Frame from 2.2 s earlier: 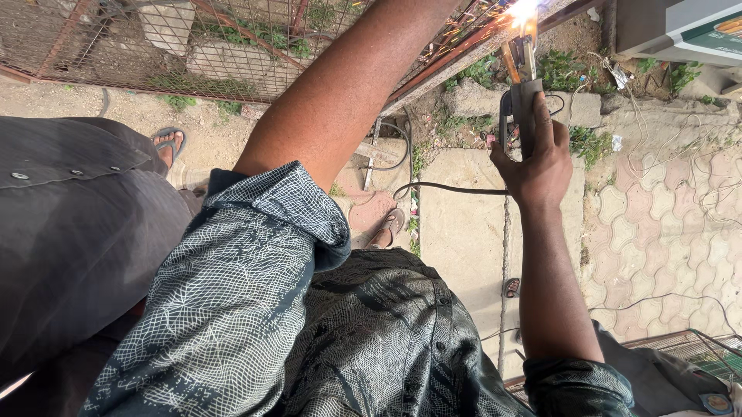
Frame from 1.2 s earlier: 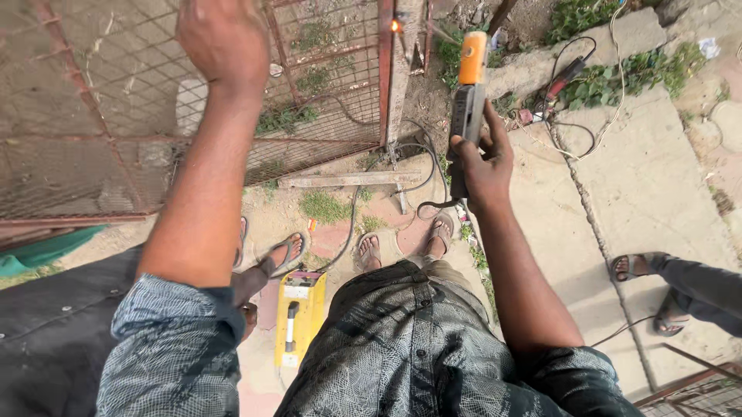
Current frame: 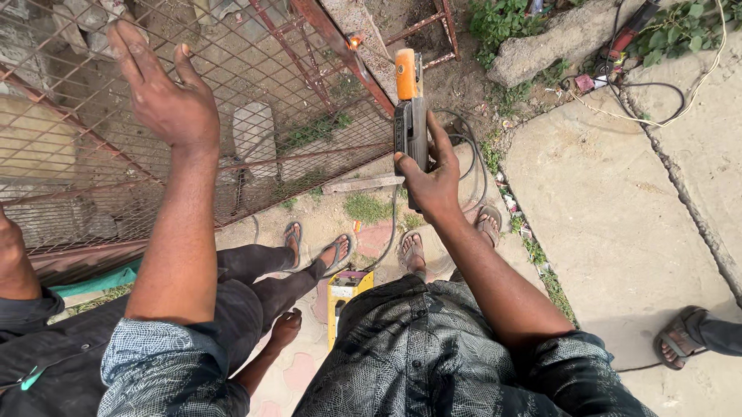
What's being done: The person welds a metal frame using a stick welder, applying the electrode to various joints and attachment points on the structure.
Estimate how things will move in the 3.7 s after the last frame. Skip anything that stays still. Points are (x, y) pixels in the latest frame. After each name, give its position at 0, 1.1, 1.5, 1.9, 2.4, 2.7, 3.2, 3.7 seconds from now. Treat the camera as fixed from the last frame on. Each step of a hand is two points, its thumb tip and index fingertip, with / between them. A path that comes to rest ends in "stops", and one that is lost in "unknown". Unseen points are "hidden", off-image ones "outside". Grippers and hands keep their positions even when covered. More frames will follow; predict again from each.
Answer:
small flat metal plate: hidden (105, 18) (107, 6) (109, 5) (112, 5) (114, 2) stops
right hand: (401, 159)/(431, 112) (401, 152)/(432, 107) (396, 147)/(424, 101) stops

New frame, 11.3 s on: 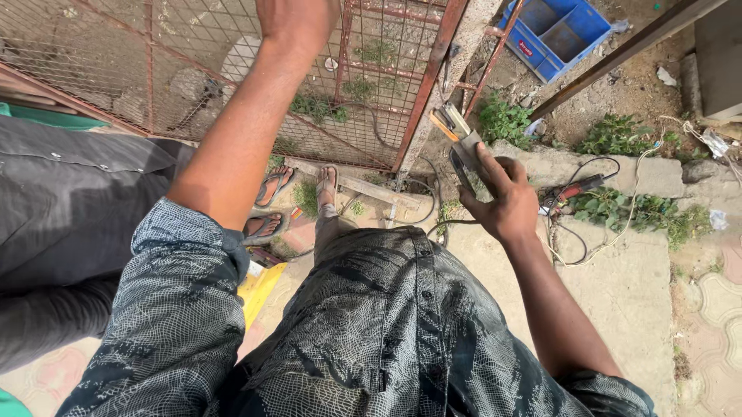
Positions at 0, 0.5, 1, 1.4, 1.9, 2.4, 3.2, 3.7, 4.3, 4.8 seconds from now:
electrode holder with orange tip: (464, 147) (524, 219) (490, 243) (491, 262) (494, 266) (497, 270) (497, 274) (467, 247) (465, 241) (471, 251)
long rusty white metal bar: (359, 185) (359, 185) (359, 185) (359, 185) (380, 171) (337, 161) (301, 162) stops
short metal bar with earth cable: (393, 206) (393, 206) (393, 206) (393, 206) (393, 206) (393, 206) (443, 194) (371, 173) (363, 179) (363, 179)
small flat metal plate: hidden hidden hidden hidden hidden (353, 197) (414, 200) hidden hidden hidden
right hand: (464, 196)/(479, 150) (502, 243)/(533, 221) (481, 267)/(504, 244) (476, 271)/(499, 264) (487, 264)/(504, 264) (481, 276)/(499, 277) (483, 277)/(500, 280) (458, 260)/(472, 251) (458, 255)/(471, 246) (465, 262)/(483, 251)

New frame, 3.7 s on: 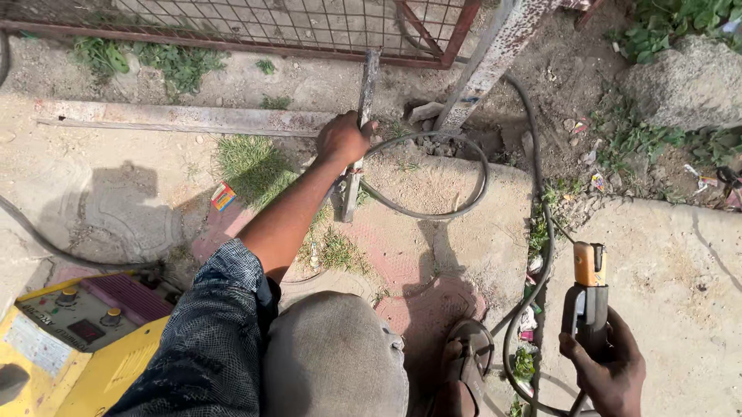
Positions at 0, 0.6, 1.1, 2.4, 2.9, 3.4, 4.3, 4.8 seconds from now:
electrode holder with orange tip: (589, 303) (582, 289) (586, 292) (549, 276) (553, 282) (549, 282) (551, 264) (447, 157)
short metal bar with earth cable: (361, 136) (354, 142) (354, 142) (353, 152) (354, 172) (349, 160) (358, 144) (360, 145)
red wire mesh gate: (255, 23) (255, 23) hidden (331, 63) stops
left hand: (376, 124)/(357, 128) (344, 41)/(336, 34) unknown
right hand: (566, 338)/(600, 312) (568, 327)/(598, 299) (570, 316)/(616, 295) (548, 310)/(569, 281) (550, 318)/(571, 290) (545, 316)/(568, 287) (554, 300)/(571, 267) (469, 206)/(459, 149)

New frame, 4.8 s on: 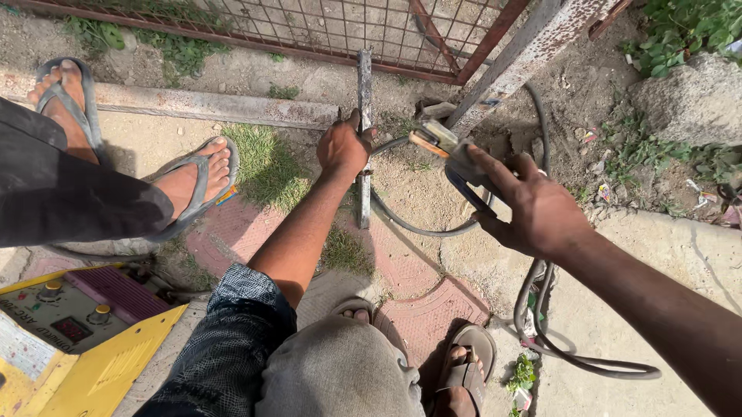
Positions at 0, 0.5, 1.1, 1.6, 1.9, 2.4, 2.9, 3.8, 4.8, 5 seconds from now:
electrode holder with orange tip: (461, 160) (445, 142) (443, 150) (461, 152) (450, 142) (423, 134) (411, 149) (397, 144) (396, 135) (394, 134)
short metal bar with earth cable: (364, 139) (361, 151) (364, 161) (376, 181) stops
left hand: (372, 134)/(355, 115) (361, 131)/(353, 119) (375, 136)/(357, 133) (375, 143)/(373, 151) (378, 144)/(373, 152) (381, 148)/(360, 144) (385, 150)/(360, 143) (373, 143)/(363, 145) (380, 145)/(354, 138) (382, 144)/(355, 136)
right hand: (481, 214)/(475, 153) (482, 169)/(437, 145) (460, 196)/(446, 150) (476, 209)/(470, 145) (467, 196)/(455, 138) (420, 170)/(441, 125) (410, 175)/(431, 142) (389, 190)/(413, 144) (416, 186)/(404, 137) (413, 188)/(403, 134)

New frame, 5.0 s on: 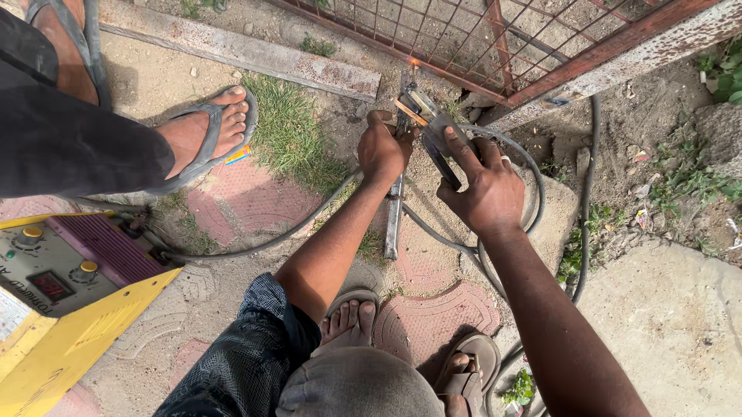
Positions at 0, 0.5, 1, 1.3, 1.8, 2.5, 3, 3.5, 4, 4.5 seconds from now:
electrode holder with orange tip: (437, 129) (442, 131) (445, 129) (466, 158) outside hidden hidden hidden hidden hidden
left hand: (413, 132)/(385, 116) (415, 134)/(383, 119) (418, 134)/(388, 121) (412, 128)/(386, 112) outside/(419, 51) unknown
right hand: (442, 193)/(449, 132) (440, 194)/(453, 130) (443, 195)/(457, 129) (484, 224)/(485, 160) (729, 383)/outside unknown

